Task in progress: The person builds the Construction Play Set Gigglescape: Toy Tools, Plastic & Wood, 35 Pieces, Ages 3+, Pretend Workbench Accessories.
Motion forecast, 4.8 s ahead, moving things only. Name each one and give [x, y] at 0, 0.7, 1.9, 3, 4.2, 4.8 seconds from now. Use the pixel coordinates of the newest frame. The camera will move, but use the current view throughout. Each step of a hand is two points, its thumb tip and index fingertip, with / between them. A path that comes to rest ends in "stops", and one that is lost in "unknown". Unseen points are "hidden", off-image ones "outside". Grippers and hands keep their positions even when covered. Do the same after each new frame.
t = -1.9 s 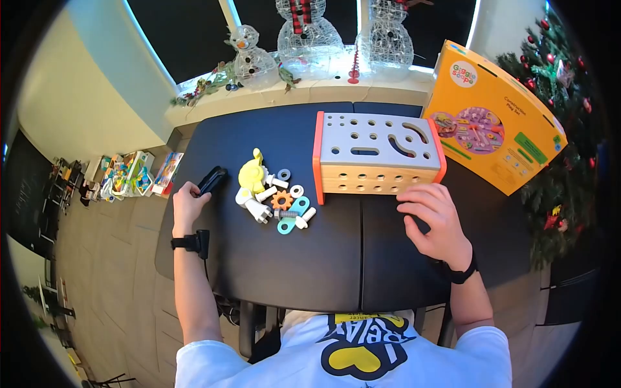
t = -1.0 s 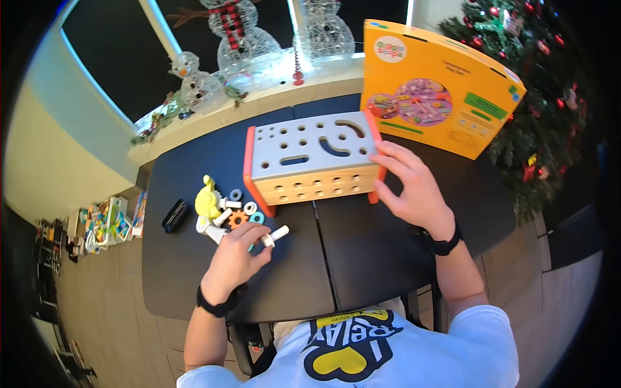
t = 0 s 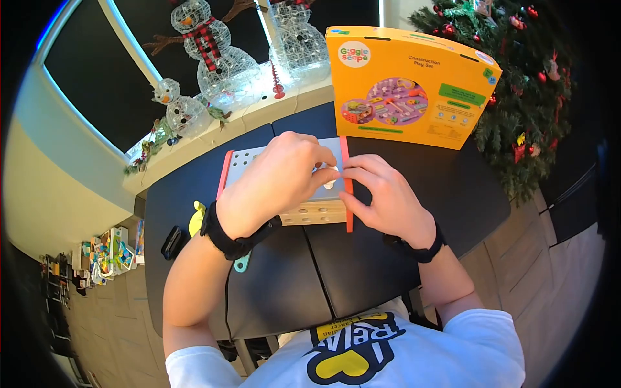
left hand: [328, 175]/[327, 164] [337, 176]/[342, 162] [327, 184]/[336, 167] [344, 182]/[345, 164] [340, 187]/[344, 168] [339, 187]/[341, 170]
right hand: [345, 196]/[347, 175] [343, 196]/[335, 163] [343, 196]/[335, 164] unknown

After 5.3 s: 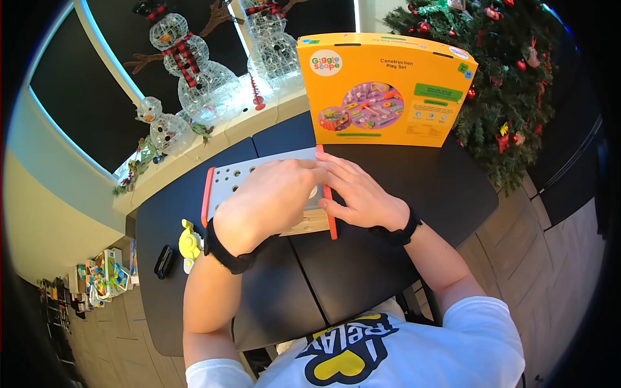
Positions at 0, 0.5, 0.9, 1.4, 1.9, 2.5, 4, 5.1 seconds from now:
left hand: [316, 201]/[318, 184] [306, 198]/[314, 185] [313, 185]/[301, 177] [316, 194]/[319, 181] [308, 190]/[315, 181] [312, 190]/[309, 182] [308, 197]/[314, 187] [308, 197]/[317, 182]

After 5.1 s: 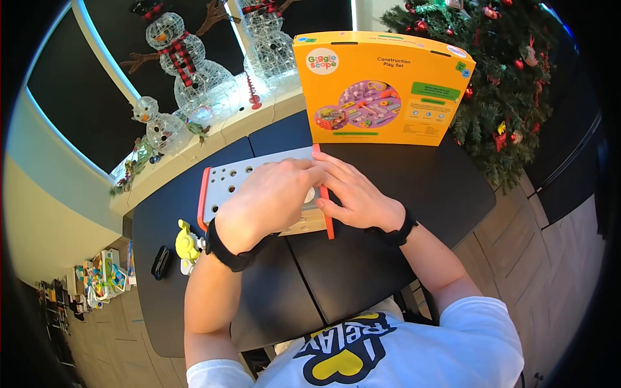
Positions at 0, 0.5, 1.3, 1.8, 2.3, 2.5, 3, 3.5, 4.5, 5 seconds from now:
wooden toy workbench with red ends: [266, 193] [266, 193] [268, 195] [272, 198] [271, 199] [271, 199] [272, 198] [273, 197] [269, 192] [285, 199]
white toy bolt: [310, 195] [306, 194] [310, 192] [310, 192] [310, 192] [310, 192] [310, 192] [310, 192] [297, 143] [292, 155]
gray toy bolt: hidden hidden hidden [211, 274] [220, 268] [223, 275] [290, 234] [295, 224] [284, 180] [274, 159]
left hand: [305, 197]/[314, 182] [306, 195]/[310, 181] [287, 207]/[277, 190] [210, 245]/[200, 217] [215, 276]/[215, 267] [220, 276]/[220, 268] [291, 252]/[288, 245] [294, 233]/[283, 230] [217, 225]/[210, 214] [242, 245]/[224, 214]
right hand: [319, 204]/[310, 171] [318, 206]/[310, 173] [325, 215]/[309, 174] [334, 210]/[312, 173] [332, 221]/[310, 172] [332, 220]/[311, 173] unknown

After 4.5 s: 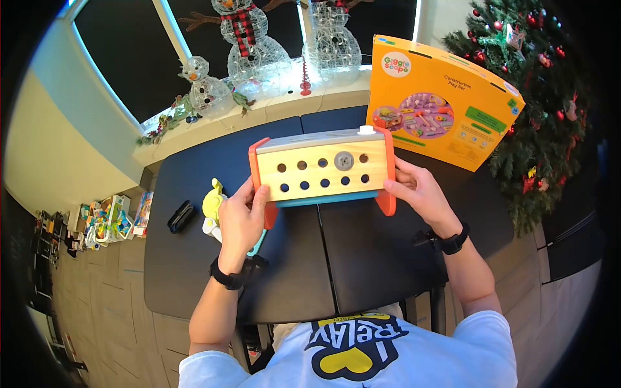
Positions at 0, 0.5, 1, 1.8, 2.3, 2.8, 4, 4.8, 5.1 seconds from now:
wooden toy workbench with red ends: [323, 170] [341, 179] [339, 186] [330, 203] [330, 205] [330, 205] [335, 202] [323, 217] [367, 212]
white toy bolt: [366, 130] [357, 140] [348, 149] [324, 172] [320, 172] [320, 172] [316, 175] hidden hidden
gray toy bolt: [343, 161] [344, 138] [323, 151] [318, 188] [315, 187] [315, 187] [308, 187] [329, 191] [328, 191]
gray toy nut: hidden hidden hidden hidden hidden [268, 172] [236, 255] [222, 220] [276, 183]
left hand: [263, 188]/[256, 177] [291, 212]/[276, 179] [279, 194]/[270, 214] [257, 211]/[261, 214] [242, 199]/[247, 193] [269, 184]/[268, 168] [241, 265]/[237, 254] [231, 234]/[227, 216] [280, 198]/[276, 172]
right hand: [385, 183]/[382, 153] [397, 159]/[397, 124] [361, 126]/[361, 118] [313, 141]/[313, 131] [319, 158]/[315, 143] [315, 153]/[312, 143] [350, 184]/[346, 166] [334, 191]/[333, 177] [303, 177]/[289, 163]

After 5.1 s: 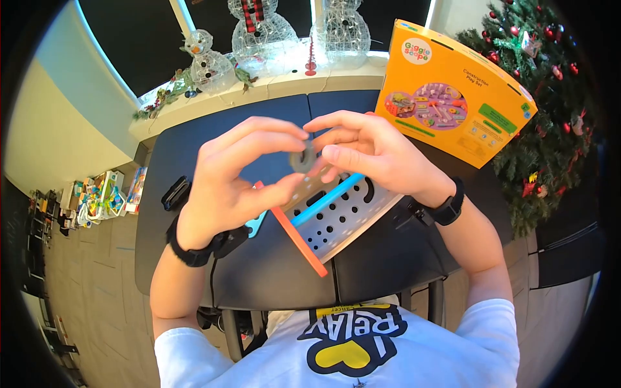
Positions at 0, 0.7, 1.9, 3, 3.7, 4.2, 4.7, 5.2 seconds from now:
gray toy nut: [303, 157] [352, 156] hidden [360, 182] stops
left hand: [296, 176]/[295, 147] [284, 163]/[282, 150] [315, 185]/[315, 175] [338, 174]/[335, 174] [343, 182]/[336, 176] stops
right hand: [325, 155]/[307, 138] [352, 167]/[349, 150] [355, 178]/[356, 180] [358, 193]/[359, 178] [357, 177]/[361, 183] [360, 188]/[361, 183] [358, 184]/[360, 184] [356, 189]/[360, 185]

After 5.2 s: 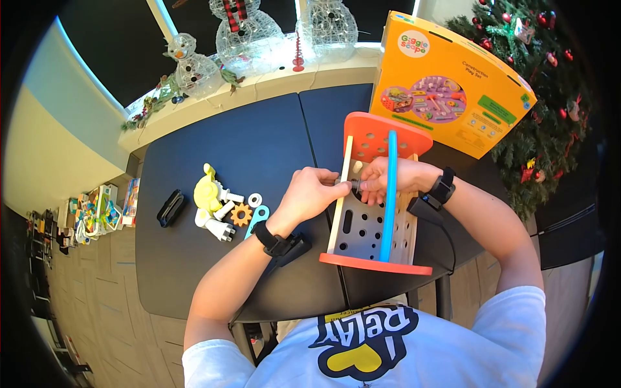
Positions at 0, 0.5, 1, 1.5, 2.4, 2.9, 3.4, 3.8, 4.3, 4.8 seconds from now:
right hand: [358, 193]/[361, 187] [360, 190]/[359, 188] [358, 174]/[358, 182] [352, 175]/[355, 187] [351, 167]/[357, 180] [353, 162]/[357, 189] [355, 182]/[361, 191] [352, 177]/[356, 185] [356, 168]/[357, 184] [353, 186]/[360, 196]

